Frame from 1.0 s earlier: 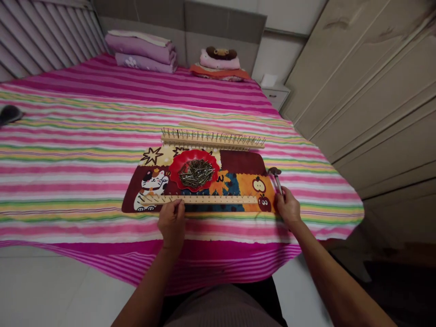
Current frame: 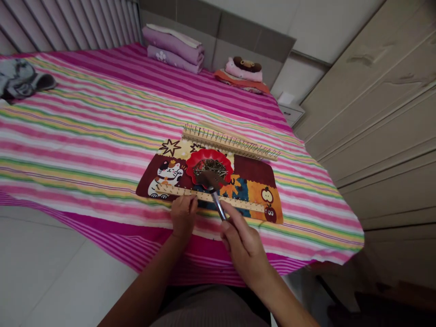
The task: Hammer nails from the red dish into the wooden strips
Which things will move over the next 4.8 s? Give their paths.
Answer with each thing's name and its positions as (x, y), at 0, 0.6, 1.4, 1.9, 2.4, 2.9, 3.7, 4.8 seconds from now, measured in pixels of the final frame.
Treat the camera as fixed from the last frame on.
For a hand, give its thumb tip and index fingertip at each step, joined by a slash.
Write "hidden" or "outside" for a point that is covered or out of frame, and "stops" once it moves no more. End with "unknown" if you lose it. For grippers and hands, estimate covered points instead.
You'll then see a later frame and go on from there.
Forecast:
claw hammer: (220, 209) (255, 203) (280, 199) stops
metal nail: hidden hidden hidden hidden (204, 160) (204, 163) (196, 199) (199, 194)
left hand: (195, 199)/(196, 199) (195, 198)/(195, 198) (200, 167)/(200, 167) (202, 167)/(201, 167) (203, 164)/(201, 164) (200, 170)/(199, 172) (197, 200)/(193, 200) (200, 195)/(198, 195)

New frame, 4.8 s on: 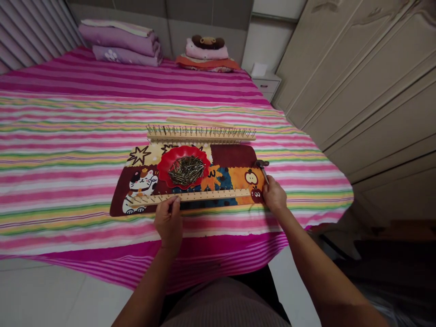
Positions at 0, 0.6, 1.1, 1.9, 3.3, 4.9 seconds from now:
left hand: (177, 198)/(177, 198) (179, 199)/(179, 199) (178, 199)/(178, 200) (179, 200)/(181, 199) (179, 205)/(181, 202) (182, 166)/(178, 168)
right hand: (266, 183)/(266, 176) (266, 183)/(266, 176) (266, 183)/(267, 176) (271, 188)/(271, 178) (265, 176)/(263, 168) (268, 183)/(268, 177)

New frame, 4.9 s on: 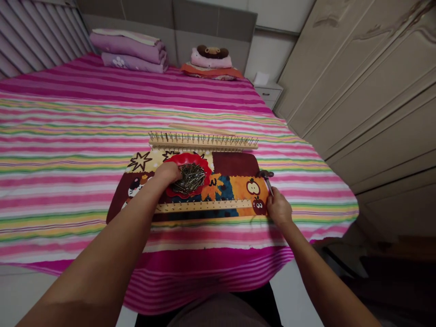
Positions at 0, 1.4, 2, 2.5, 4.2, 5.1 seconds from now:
claw hammer: (270, 188) (270, 188) (269, 188) hidden hidden (280, 198)
wooden strip with holes, partly nailed: (192, 206) (192, 206) (192, 206) (192, 206) (190, 207) (164, 209)
left hand: (183, 174)/(179, 176) (184, 209)/(183, 208) (184, 209)/(183, 210) (185, 209)/(186, 210) (181, 210)/(184, 210) (204, 221)/(205, 217)

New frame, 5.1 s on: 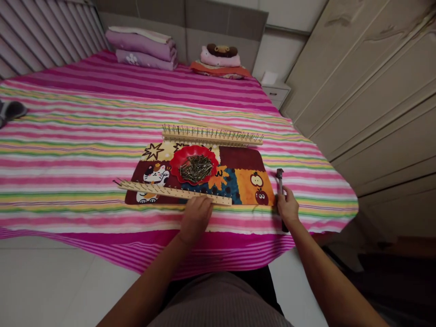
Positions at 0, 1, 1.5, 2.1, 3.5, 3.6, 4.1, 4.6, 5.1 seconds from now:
claw hammer: (281, 192) (280, 191) (281, 193) (281, 192) (257, 199) (254, 200) (192, 210) (221, 190) (266, 180)
metal nail: hidden hidden (168, 162) (168, 193) (174, 193) (173, 193) (173, 194) (174, 194) hidden
left hand: (211, 205)/(211, 202) (180, 167)/(175, 170) (165, 166)/(162, 166) (170, 195)/(168, 195) (173, 195)/(173, 195) (174, 195)/(174, 195) (174, 197)/(175, 196) (173, 196)/(175, 196) (167, 187)/(168, 186)

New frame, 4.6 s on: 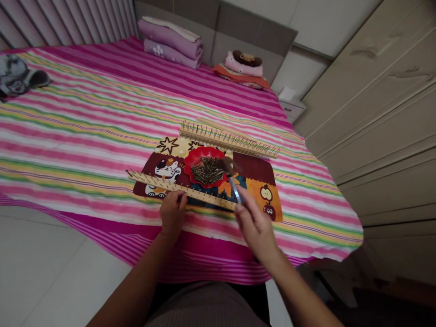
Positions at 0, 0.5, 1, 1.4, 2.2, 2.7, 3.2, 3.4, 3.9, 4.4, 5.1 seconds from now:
claw hammer: (238, 198) (276, 194) (275, 194) (276, 194) (276, 196) (276, 195) (276, 195) (276, 195) (245, 216) (214, 214) (274, 190)
metal nail: hidden hidden hidden (200, 157) (180, 194) (186, 192) (188, 192) (189, 191) (190, 193) (191, 191) hidden
left hand: (184, 194)/(184, 194) (181, 184)/(181, 182) (199, 169)/(199, 170) (203, 157)/(198, 155) (181, 194)/(172, 191) (188, 195)/(183, 194) (189, 193)/(186, 193) (190, 193)/(188, 194) (191, 195)/(191, 195) stops
right hand: (238, 207)/(235, 187) (275, 201)/(276, 194) (275, 200)/(276, 193) (275, 201)/(276, 193) (275, 201)/(276, 193) (275, 201)/(276, 193) (275, 201)/(276, 194) (276, 201)/(276, 194) (249, 219)/(243, 204) (215, 222)/(209, 203) (272, 193)/(272, 185)

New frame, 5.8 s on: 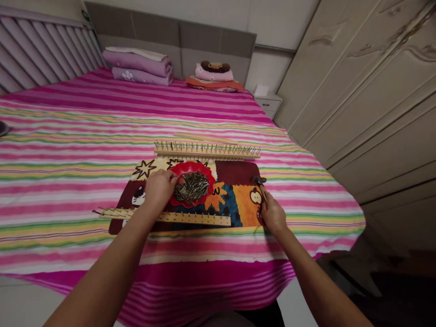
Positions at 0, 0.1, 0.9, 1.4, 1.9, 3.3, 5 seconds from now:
claw hammer: (264, 194) (263, 194) (264, 194) (264, 194) (264, 195) (220, 247) (262, 201)
metal nail: hidden hidden (160, 183) (157, 196) (176, 219) (181, 218) hidden
left hand: (176, 178)/(175, 181) (180, 178)/(178, 181) (162, 183)/(158, 180) (160, 198)/(155, 196) (177, 221)/(175, 221) (181, 222)/(184, 221) (124, 250)/(128, 248)
right hand: (264, 200)/(264, 191) (264, 200)/(264, 191) (264, 200)/(265, 191) (264, 201)/(266, 192) (265, 201)/(265, 192) (223, 254)/(215, 235) (260, 200)/(262, 193)

